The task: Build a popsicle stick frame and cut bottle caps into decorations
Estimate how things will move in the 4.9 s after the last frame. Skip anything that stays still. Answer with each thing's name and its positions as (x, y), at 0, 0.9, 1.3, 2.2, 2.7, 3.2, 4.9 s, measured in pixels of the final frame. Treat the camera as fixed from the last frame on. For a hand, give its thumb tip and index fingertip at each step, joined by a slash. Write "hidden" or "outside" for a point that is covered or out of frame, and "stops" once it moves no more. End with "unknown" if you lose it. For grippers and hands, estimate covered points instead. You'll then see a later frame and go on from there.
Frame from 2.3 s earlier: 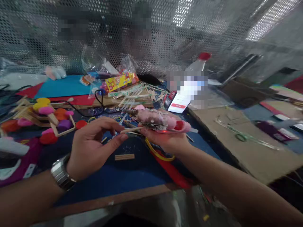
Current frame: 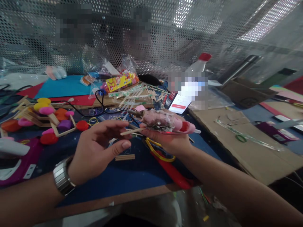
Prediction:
pink hot glue gun: (164, 122) (160, 120) (156, 112) (105, 125) (105, 140) (106, 141) (104, 123)
glued wooden stick bundle: (132, 131) (126, 135) (106, 115) (48, 116) hidden hidden hidden
left hand: (133, 141)/(129, 125) (132, 144)/(129, 125) (125, 130)/(103, 106) (90, 142)/(37, 97) unknown
right hand: (140, 131)/(137, 121) (139, 133)/(135, 121) (143, 120)/(138, 130) (105, 142)/(103, 134) (103, 144)/(99, 141) (104, 147)/(104, 141) (105, 132)/(108, 128)

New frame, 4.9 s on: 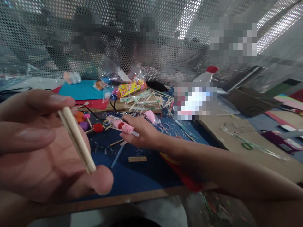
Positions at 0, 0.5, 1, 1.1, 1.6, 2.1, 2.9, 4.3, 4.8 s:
pink hot glue gun: (120, 125) (123, 129) (123, 130) (134, 125) (176, 112) (161, 125) (164, 126) (164, 136) (166, 139)
glued wooden stick bundle: hidden hidden hidden (92, 136) (131, 135) (150, 162) (131, 134) (143, 151) (145, 154)
right hand: (121, 134)/(124, 130) (128, 135)/(128, 133) (129, 138)/(130, 134) (134, 134)/(138, 131) (156, 128)/(157, 127) (146, 137)/(146, 136) (164, 140)/(147, 130) (143, 144)/(144, 142) (147, 146)/(148, 143)

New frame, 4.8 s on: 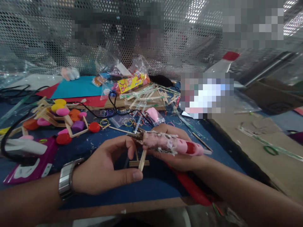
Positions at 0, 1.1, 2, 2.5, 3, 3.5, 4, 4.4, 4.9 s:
pink hot glue gun: (168, 143) (178, 109) (165, 126) (163, 128) (164, 128) stops
glued wooden stick bundle: (143, 160) (130, 138) (131, 136) (131, 137) (131, 137) (132, 139) stops
left hand: (145, 174)/(129, 162) (135, 152)/(120, 132) (133, 151)/(122, 133) (133, 152)/(123, 134) (133, 152)/(123, 134) (134, 155)/(124, 134) (134, 156)/(124, 135) stops
right hand: (146, 150)/(147, 146) (160, 114)/(166, 129) (155, 136)/(161, 134) (156, 136)/(162, 137) (155, 137)/(162, 137) (156, 136)/(162, 136) (157, 134)/(162, 135) stops

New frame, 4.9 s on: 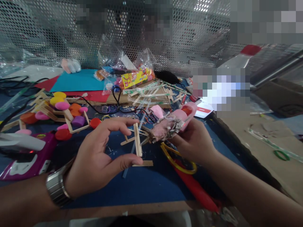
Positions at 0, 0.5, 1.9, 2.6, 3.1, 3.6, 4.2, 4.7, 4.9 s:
pink hot glue gun: (171, 124) (171, 123) (171, 122) (171, 121) (172, 120) (172, 119) (173, 118) stops
left hand: (139, 158)/(130, 135) (139, 159)/(129, 136) (140, 160)/(130, 137) (141, 161)/(131, 138) (141, 162)/(131, 139) (142, 163)/(131, 139) (141, 164)/(138, 140) stops
right hand: (163, 132)/(167, 134) (163, 131)/(168, 134) (165, 130)/(168, 134) (165, 129)/(169, 134) (166, 128)/(168, 131) (167, 127)/(167, 130) (169, 127)/(171, 130) stops

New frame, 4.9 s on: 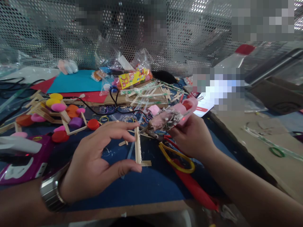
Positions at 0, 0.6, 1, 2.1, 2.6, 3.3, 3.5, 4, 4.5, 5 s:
pink hot glue gun: (171, 116) (173, 115) (173, 115) (174, 115) (173, 114) (161, 134) (163, 134) (182, 119) (176, 128) (174, 129)
glued wooden stick bundle: (138, 146) (138, 146) (138, 146) (138, 146) (140, 148) (146, 163) (146, 160) (138, 136) (139, 139) (140, 140)
short wooden stick: hidden hidden hidden hidden hidden hidden hidden (149, 134) (144, 138) (143, 139)
left hand: (139, 164)/(136, 142) (139, 166)/(136, 143) (140, 167)/(136, 142) (140, 165)/(135, 141) (139, 168)/(135, 144) (147, 182)/(140, 161) (148, 178)/(141, 159) (143, 153)/(131, 125) (146, 156)/(134, 129) (148, 157)/(134, 130)
right hand: (167, 126)/(171, 130) (166, 125)/(170, 128) (168, 125)/(171, 128) (166, 126)/(171, 129) (150, 135)/(162, 127) (145, 174)/(144, 146) (148, 175)/(141, 143) (150, 159)/(167, 132) (143, 160)/(159, 137) (142, 161)/(158, 138)

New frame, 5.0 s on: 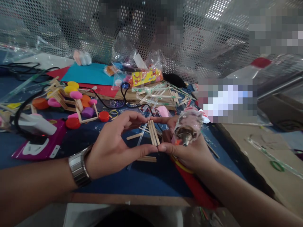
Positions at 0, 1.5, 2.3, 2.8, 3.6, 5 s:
pink hot glue gun: (188, 126) (188, 126) (188, 127) (183, 126) (179, 125) (182, 124)
glued wooden stick bundle: (152, 133) (153, 134) (152, 134) (152, 134) (152, 135) (155, 139)
short wooden stick: (156, 132) (156, 134) (155, 134) (155, 134) (155, 135) (158, 140)
left hand: (159, 149)/(148, 123) (158, 149)/(149, 127) (159, 149)/(147, 126) (160, 148)/(148, 126) (158, 147)/(148, 127) (158, 148)/(153, 135)
right hand: (153, 152)/(170, 134) (156, 153)/(171, 135) (155, 152)/(166, 135) (153, 149)/(160, 134) (155, 146)/(157, 131) (154, 149)/(160, 134)

